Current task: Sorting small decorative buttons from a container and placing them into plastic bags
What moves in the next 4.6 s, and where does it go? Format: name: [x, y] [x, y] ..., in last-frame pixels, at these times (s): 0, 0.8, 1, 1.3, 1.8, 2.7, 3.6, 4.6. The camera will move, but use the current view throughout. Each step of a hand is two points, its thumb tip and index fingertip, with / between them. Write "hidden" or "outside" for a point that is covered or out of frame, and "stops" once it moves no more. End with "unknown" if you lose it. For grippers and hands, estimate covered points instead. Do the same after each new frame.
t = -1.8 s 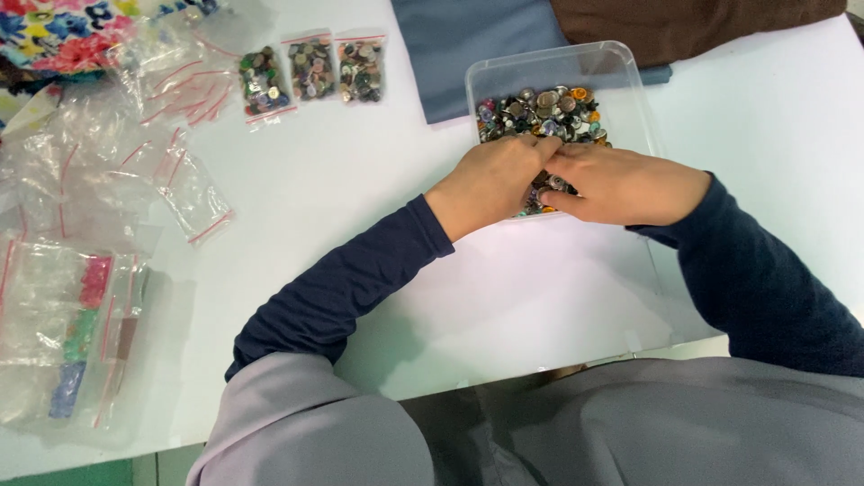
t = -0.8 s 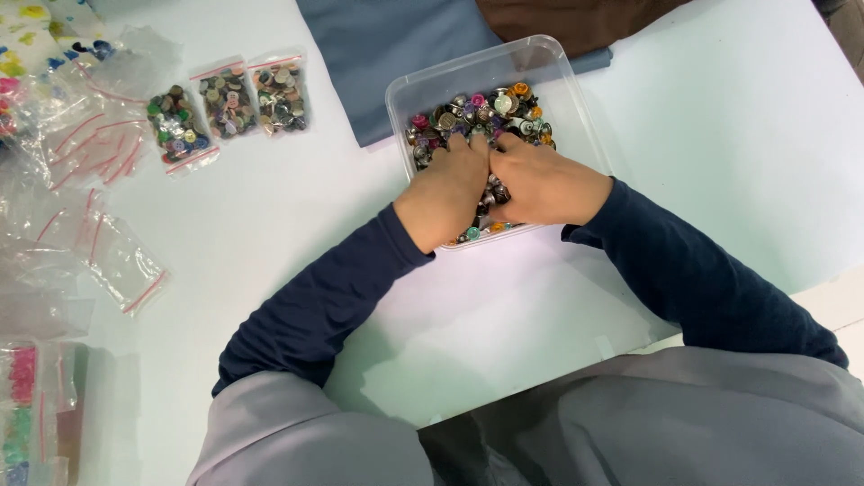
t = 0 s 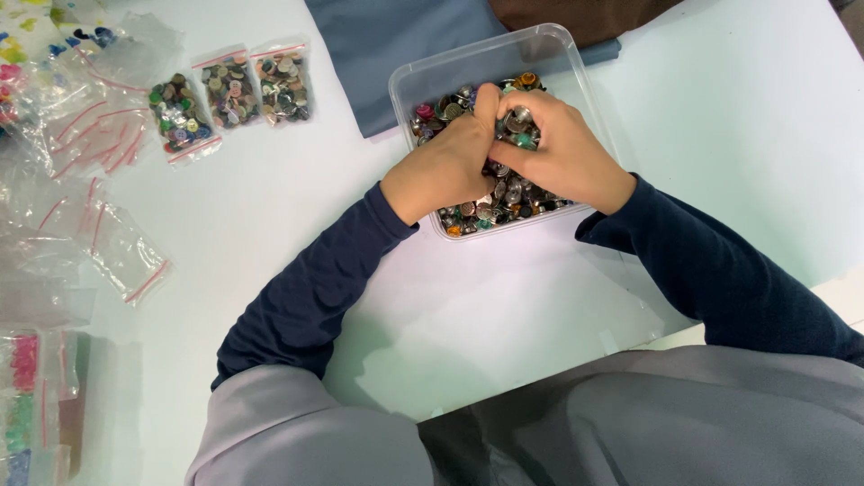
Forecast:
handful of mixed buttons: [516, 128] [539, 111] [535, 109] [534, 112] [521, 114] hidden [502, 104] [502, 103]
left hand: [481, 181]/[492, 133] [512, 228]/[495, 114] [494, 211]/[492, 132] [487, 161]/[494, 143] [497, 118]/[489, 65] [500, 214]/[497, 149] [479, 96]/[509, 72] [505, 113]/[514, 80]
right hand: [489, 147]/[489, 128] [530, 89]/[528, 75] [534, 69]/[520, 68] [536, 84]/[516, 69] [530, 112]/[508, 56] [475, 100]/[470, 117] [531, 109]/[507, 65] [532, 117]/[491, 75]

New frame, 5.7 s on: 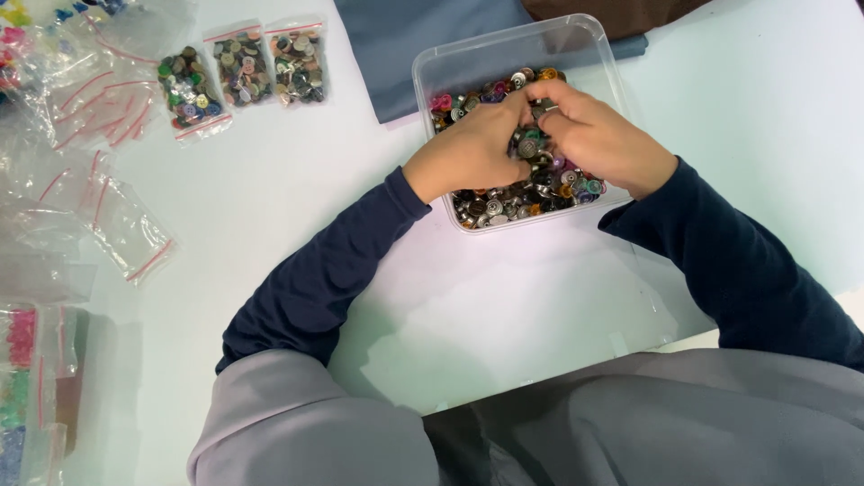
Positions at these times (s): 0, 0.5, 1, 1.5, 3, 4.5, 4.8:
handful of mixed buttons: [531, 138] [531, 94] [528, 98] [538, 100] hidden hidden hidden
left hand: [525, 171]/[530, 120] [511, 72]/[530, 66] [522, 79]/[537, 72] [504, 63]/[527, 48] [508, 76]/[533, 59] [530, 64]/[533, 48] [438, 23]/[454, 19]
right hand: [548, 117]/[517, 108] [556, 85]/[529, 67] [537, 105]/[523, 76] [551, 83]/[531, 48] [520, 122]/[514, 120] [528, 89]/[534, 49] [482, 91]/[493, 86]

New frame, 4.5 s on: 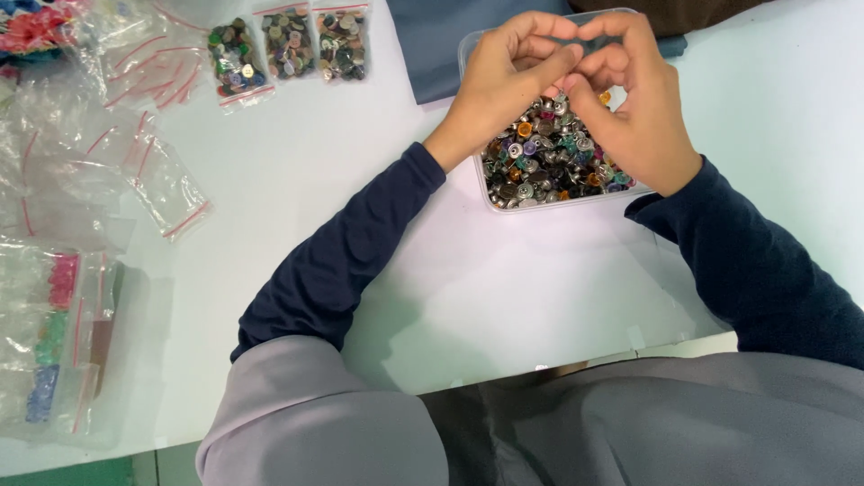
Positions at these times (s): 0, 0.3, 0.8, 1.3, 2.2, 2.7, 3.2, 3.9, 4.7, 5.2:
small purple button: hidden [504, 10] [419, 112] [361, 182] stops
small purple button: hidden hidden [347, 201] [400, 175] [402, 176] [404, 173] [406, 171] hidden hidden hidden
handful of mixed buttons: hidden hidden hidden hidden hidden hidden hidden [544, 130] [564, 104] [571, 105]
left hand: [575, 53]/[578, 38] [491, 5]/[506, 3] [327, 134]/[335, 125] [361, 189]/[359, 178] [366, 194]/[364, 167] [457, 108]/[477, 71] [508, 203]/[525, 109] [539, 161]/[541, 118] [536, 96]/[558, 53] [554, 77]/[565, 68]
right hand: [571, 77]/[583, 36] [528, 74]/[541, 69] [345, 209]/[340, 207] [398, 181]/[394, 173] [399, 182]/[394, 149] [503, 148]/[477, 121] [497, 220]/[502, 133] [537, 156]/[533, 118] [581, 88]/[553, 68] [583, 108]/[562, 71]

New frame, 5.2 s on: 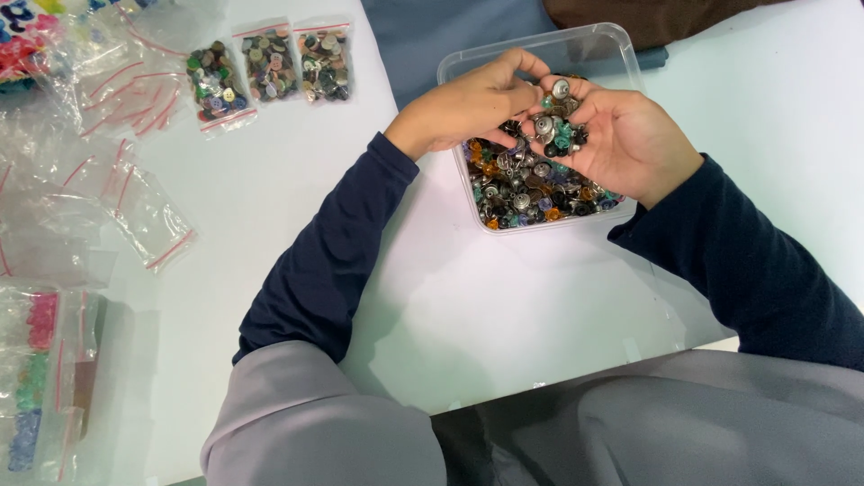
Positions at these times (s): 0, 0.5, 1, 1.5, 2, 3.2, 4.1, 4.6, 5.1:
handful of mixed buttons: [558, 121] [584, 98] hidden hidden hidden [554, 120] [556, 114] [563, 122] [566, 121]
left hand: [540, 94]/[550, 84] [517, 187]/[538, 136] [495, 145]/[521, 132] [511, 119]/[537, 98] [515, 217]/[544, 117] [558, 118]/[569, 105] [533, 30]/[530, 72] [559, 48]/[536, 98] [556, 46]/[534, 95]
right hand: [569, 124]/[548, 88] [590, 112]/[582, 65] [578, 108]/[555, 64] [514, 202]/[513, 147] [519, 212]/[510, 169] [571, 132]/[562, 105] [545, 130]/[532, 90] [545, 106]/[532, 84] [560, 70]/[537, 94]

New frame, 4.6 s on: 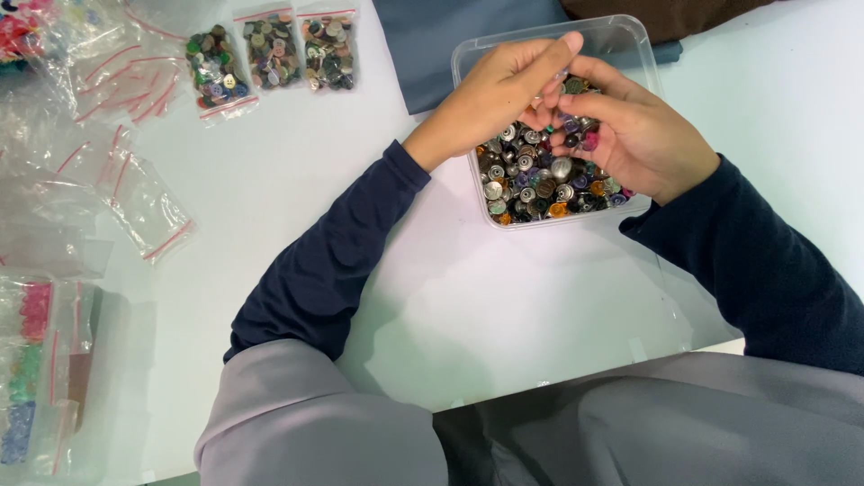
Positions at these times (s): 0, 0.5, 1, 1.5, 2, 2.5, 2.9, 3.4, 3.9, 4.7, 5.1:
small purple button: hidden hidden hidden [460, 74] [349, 168] [283, 223] [274, 211] [268, 215] [276, 208] stops
small purple button: hidden hidden hidden hidden [327, 238] [315, 218] [317, 205] [316, 205] [327, 200] stops
left hand: [578, 41]/[550, 93] [575, 39]/[549, 90] [572, 50]/[548, 89] [473, 85]/[459, 67] [311, 208]/[284, 201] [296, 234]/[279, 213] [277, 220]/[277, 206] [268, 226]/[278, 212] [283, 163]/[293, 146] [513, 208]/[523, 164] [521, 213]/[521, 139]
right hand: [558, 102]/[545, 78] [576, 64]/[551, 88] [553, 84]/[545, 104] [514, 91]/[531, 106] [307, 248]/[322, 240] [301, 226]/[306, 209] [313, 214]/[312, 203] [312, 214]/[308, 203] [324, 249]/[300, 215] [519, 226]/[501, 150] [527, 224]/[527, 149]

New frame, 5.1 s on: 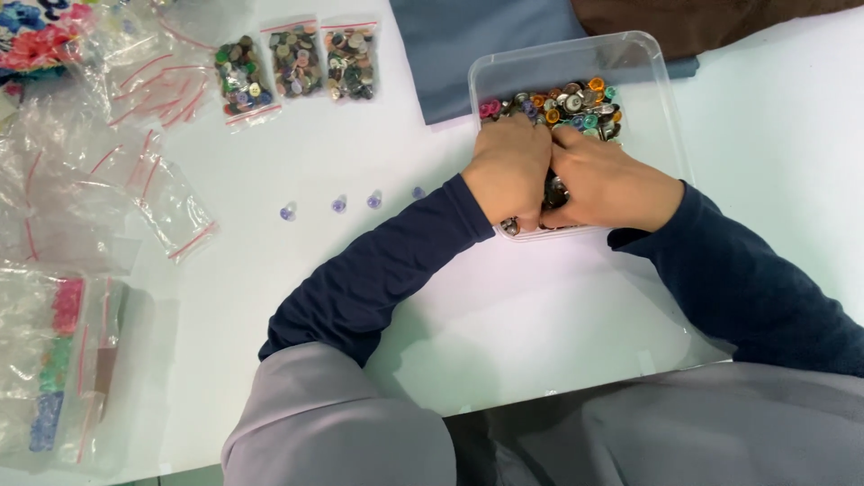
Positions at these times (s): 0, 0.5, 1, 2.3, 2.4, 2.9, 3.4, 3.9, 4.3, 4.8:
handful of mixed buttons: hidden [553, 155] [562, 118] [573, 122] [573, 121] [579, 122] [588, 121] [598, 125] [604, 123] [602, 135]
left hand: [526, 224]/[528, 152] [536, 172]/[549, 146] [556, 131]/[575, 104] [567, 123]/[579, 122] [568, 121]/[577, 126] [595, 80]/[597, 106] [568, 113]/[585, 119] [563, 119]/[596, 78] [601, 127]/[604, 84] [594, 140]/[591, 128]
right hand: [532, 235]/[533, 163] [549, 185]/[555, 143] [565, 130]/[562, 115] [582, 129]/[578, 99] [573, 138]/[575, 100] [599, 106]/[585, 92] [610, 103]/[583, 88] [610, 107]/[573, 82] [615, 100]/[579, 84] [606, 102]/[597, 111]

